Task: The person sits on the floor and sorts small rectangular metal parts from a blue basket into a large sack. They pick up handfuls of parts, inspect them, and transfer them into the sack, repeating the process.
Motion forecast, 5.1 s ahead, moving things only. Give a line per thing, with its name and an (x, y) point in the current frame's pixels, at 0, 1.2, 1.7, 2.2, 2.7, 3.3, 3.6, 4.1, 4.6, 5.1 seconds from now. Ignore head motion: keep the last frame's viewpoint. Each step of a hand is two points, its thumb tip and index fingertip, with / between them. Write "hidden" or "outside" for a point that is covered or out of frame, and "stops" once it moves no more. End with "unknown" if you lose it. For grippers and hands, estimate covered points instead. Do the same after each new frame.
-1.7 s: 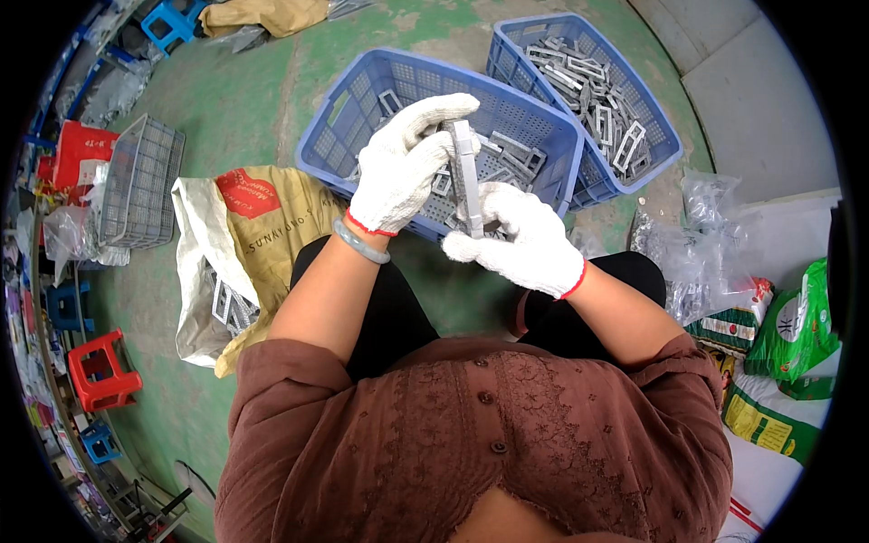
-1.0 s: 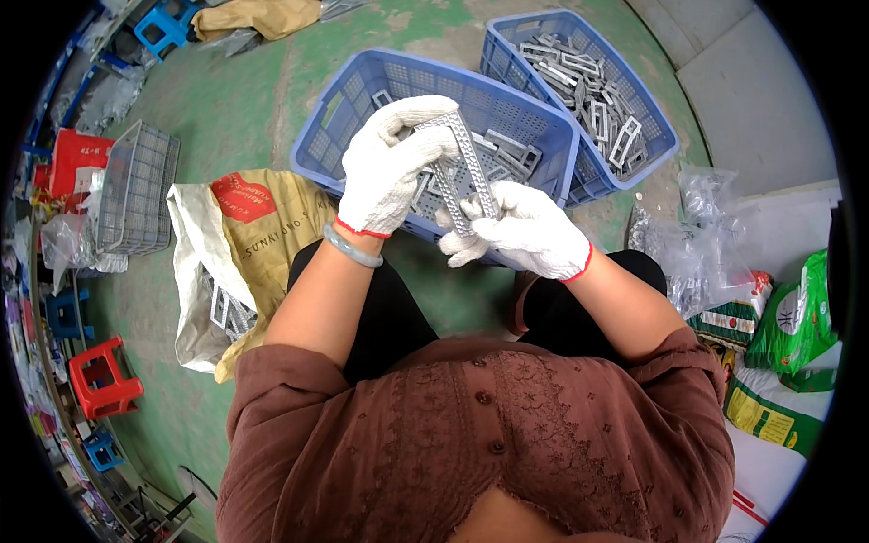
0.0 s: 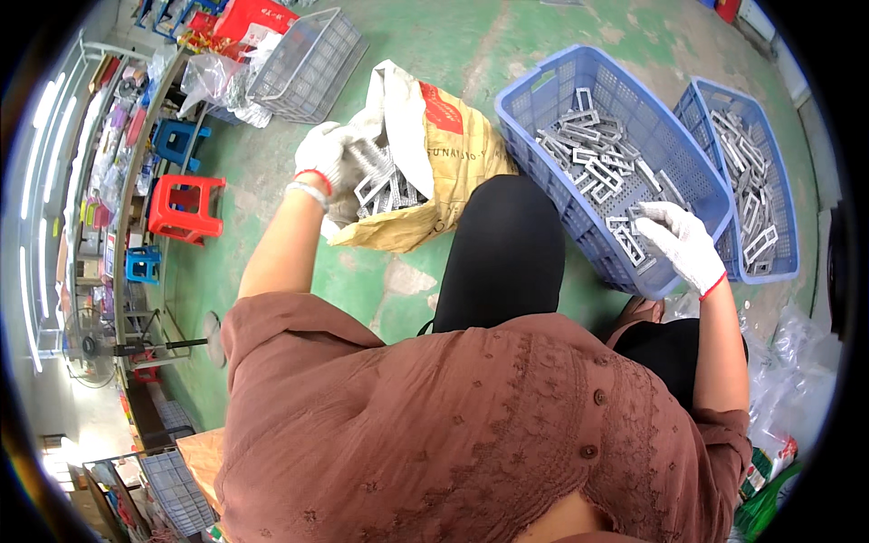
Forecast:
yellow and white woven sack: (424, 163) (385, 173) (394, 167) (424, 152) (416, 158) (438, 153) (421, 159) (424, 115) (428, 117) (423, 107)
left hand: (350, 131)/(352, 126) (323, 212)/(308, 226) (327, 184)/(325, 195) (347, 143)/(348, 147) (440, 225)/(387, 207) (432, 219)/(425, 206) (405, 201)/(411, 199) (391, 116)/(396, 110) (375, 167)/(378, 171) (367, 133)/(325, 119)
right hand: (642, 226)/(641, 212) (420, 187)/(438, 132) (452, 147)/(451, 119) (508, 98)/(524, 107) (464, 151)/(484, 110) (431, 197)/(453, 186) (409, 161)/(435, 155) (426, 80)/(450, 70) (459, 127)/(442, 86) (666, 178)/(675, 152)

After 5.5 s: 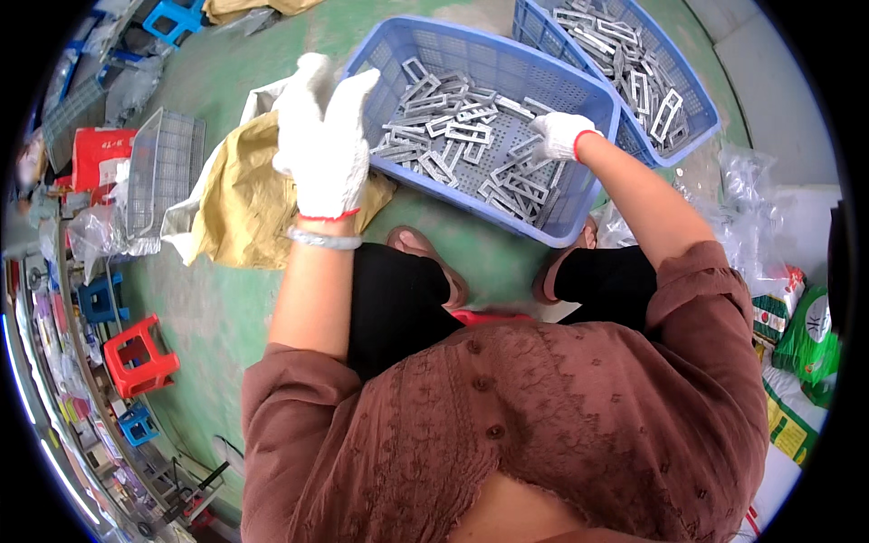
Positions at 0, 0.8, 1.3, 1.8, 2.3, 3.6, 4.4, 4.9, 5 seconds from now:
small handful of metal frames: hidden hidden hidden (432, 101) (429, 89) (496, 116) (514, 100) stops
left hand: (358, 89)/(324, 69) (365, 112)/(360, 99) (360, 105)/(361, 102) (366, 110)/(362, 99) (381, 101)/(381, 97) (495, 141)/(482, 100) (479, 131)/(454, 84) (484, 126)/(463, 97) (485, 117)/(470, 95)
right hand: (535, 159)/(540, 137) (441, 116)/(415, 82) (433, 108)/(426, 98) (434, 112)/(425, 104) (445, 104)/(442, 91) (523, 112)/(511, 113) (541, 65)/(521, 67) (537, 67)/(518, 80) (540, 68)/(525, 80)

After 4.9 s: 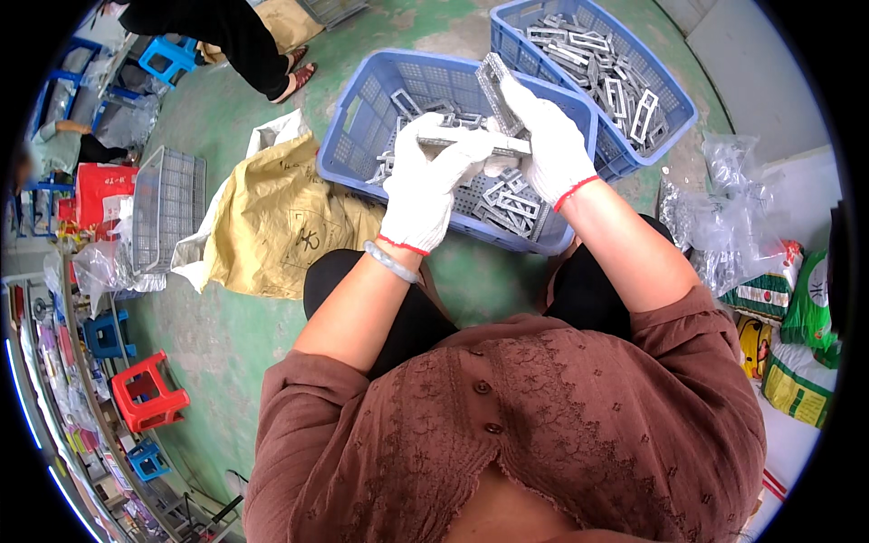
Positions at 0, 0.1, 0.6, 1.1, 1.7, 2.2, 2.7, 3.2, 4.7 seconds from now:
small handful of metal frames: (489, 122) (491, 122) (498, 126) (471, 117) (460, 139) (474, 129) (480, 122) (476, 123) (470, 180)
left hand: (466, 146)/(446, 122) (466, 138)/(452, 119) (458, 152)/(447, 104) (417, 147)/(422, 126) (423, 112)/(448, 116) (421, 115)/(448, 107) (437, 131)/(446, 97) (435, 135)/(442, 94) (411, 104)/(465, 115)
right hand: (509, 87)/(495, 101) (513, 87)/(501, 100) (534, 74)/(514, 80) (511, 103)/(496, 110) (496, 130)/(492, 125) (534, 98)/(497, 92) (540, 100)/(517, 93) (541, 98)/(513, 97) (487, 179)/(483, 126)

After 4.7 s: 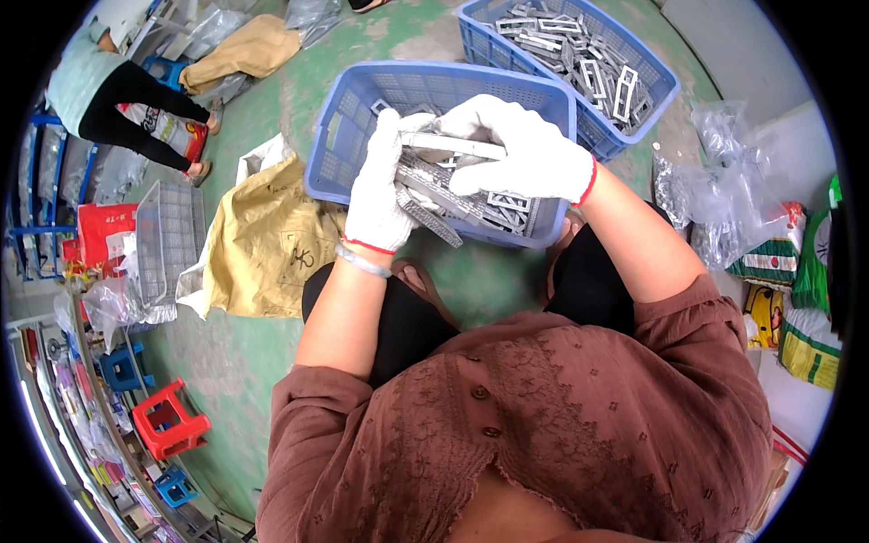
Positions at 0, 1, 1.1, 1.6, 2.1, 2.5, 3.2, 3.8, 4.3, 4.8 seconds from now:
small handful of metal frames: (445, 183) (426, 150) (380, 135) (178, 226) hidden hidden hidden hidden hidden hidden
left hand: (377, 117)/(433, 119) (364, 124)/(390, 106) (314, 120)/(339, 98) (148, 203)/(155, 201) (233, 220)/(245, 213) (266, 166)/(267, 139) (376, 164)/(374, 152) (379, 179)/(377, 166) (373, 181)/(367, 174) (370, 186)/(366, 175)
right hand: (461, 181)/(452, 128) (459, 168)/(442, 101) (455, 155)/(450, 87) (460, 163)/(459, 129) (470, 166)/(472, 139) (501, 169)/(502, 146) (455, 168)/(448, 156) (425, 150)/(410, 114) (425, 156)/(429, 118) (437, 160)/(430, 127)

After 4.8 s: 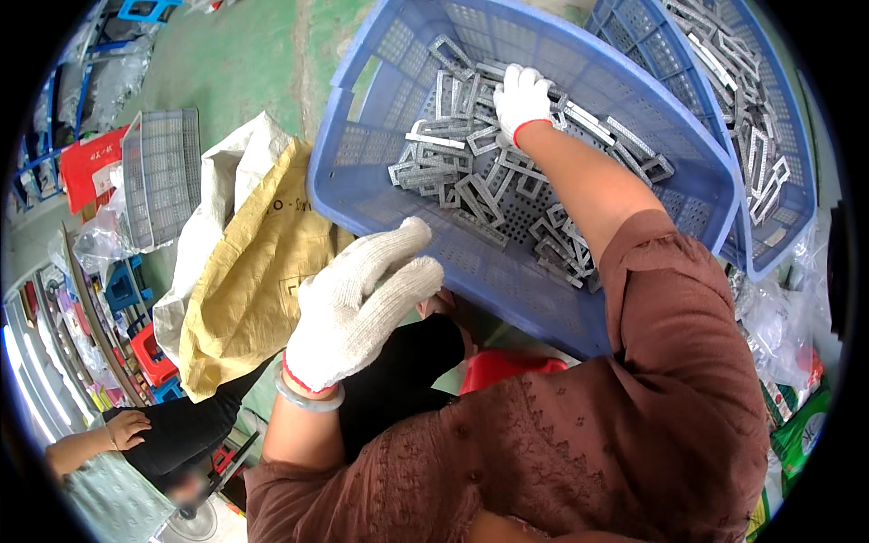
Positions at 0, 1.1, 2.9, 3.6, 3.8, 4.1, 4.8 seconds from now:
bunch of metal frames: hidden (531, 87) (652, 391) (761, 363) (759, 387) (752, 355) (670, 406)
single silver metal frame: hidden hidden hidden (613, 376) (606, 338) (609, 322) (616, 371)
left hand: (419, 283)/(414, 241) (434, 287)/(427, 243) (560, 392)/(580, 311) (592, 354)/(599, 347) (588, 324)/(589, 319) (586, 315)/(571, 275) (670, 422)/(681, 356)
right hand: (510, 138)/(511, 87) (519, 103)/(512, 68) (661, 451)/(623, 373) (777, 377)/(786, 320) (778, 413)/(804, 326) (763, 380)/(766, 310) (667, 450)/(668, 365)

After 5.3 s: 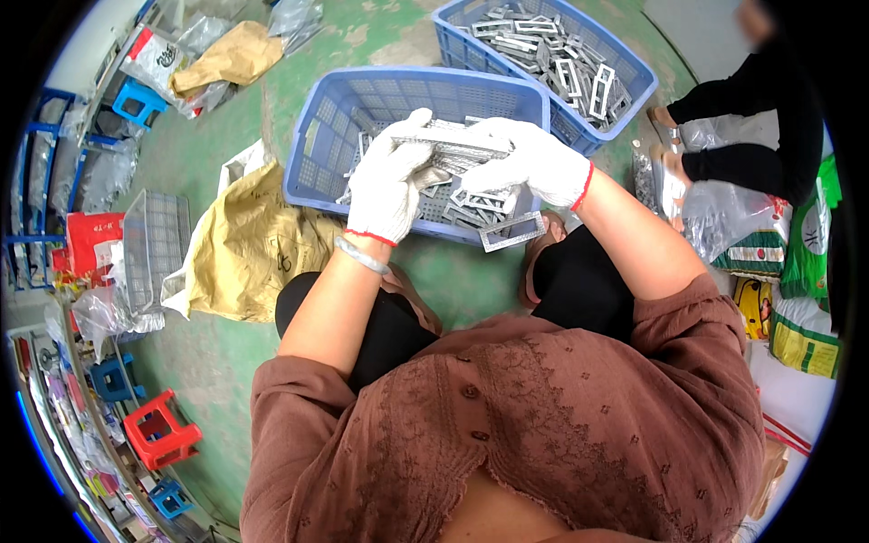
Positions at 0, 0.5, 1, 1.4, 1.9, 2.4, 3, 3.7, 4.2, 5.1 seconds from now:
bunch of metal frames: (455, 144) (449, 138) (454, 124) (461, 124) (465, 127) (455, 128) (442, 131) (438, 136) (435, 134) (447, 128)
left hand: (420, 143)/(423, 118) (416, 145)/(418, 121) (412, 147)/(410, 119) (425, 151)/(419, 115) (405, 142)/(423, 123) (391, 141)/(409, 111) (342, 121)/(372, 102) (341, 117)/(375, 91) (344, 115)/(384, 95) (322, 119)/(342, 96)
right hand: (472, 180)/(461, 149) (470, 168)/(458, 136) (468, 156)/(464, 119) (470, 157)/(470, 116) (466, 163)/(471, 127) (460, 161)/(463, 130) (469, 140)/(459, 130) (461, 147)/(453, 133) (461, 146)/(451, 131) (470, 133)/(460, 127)

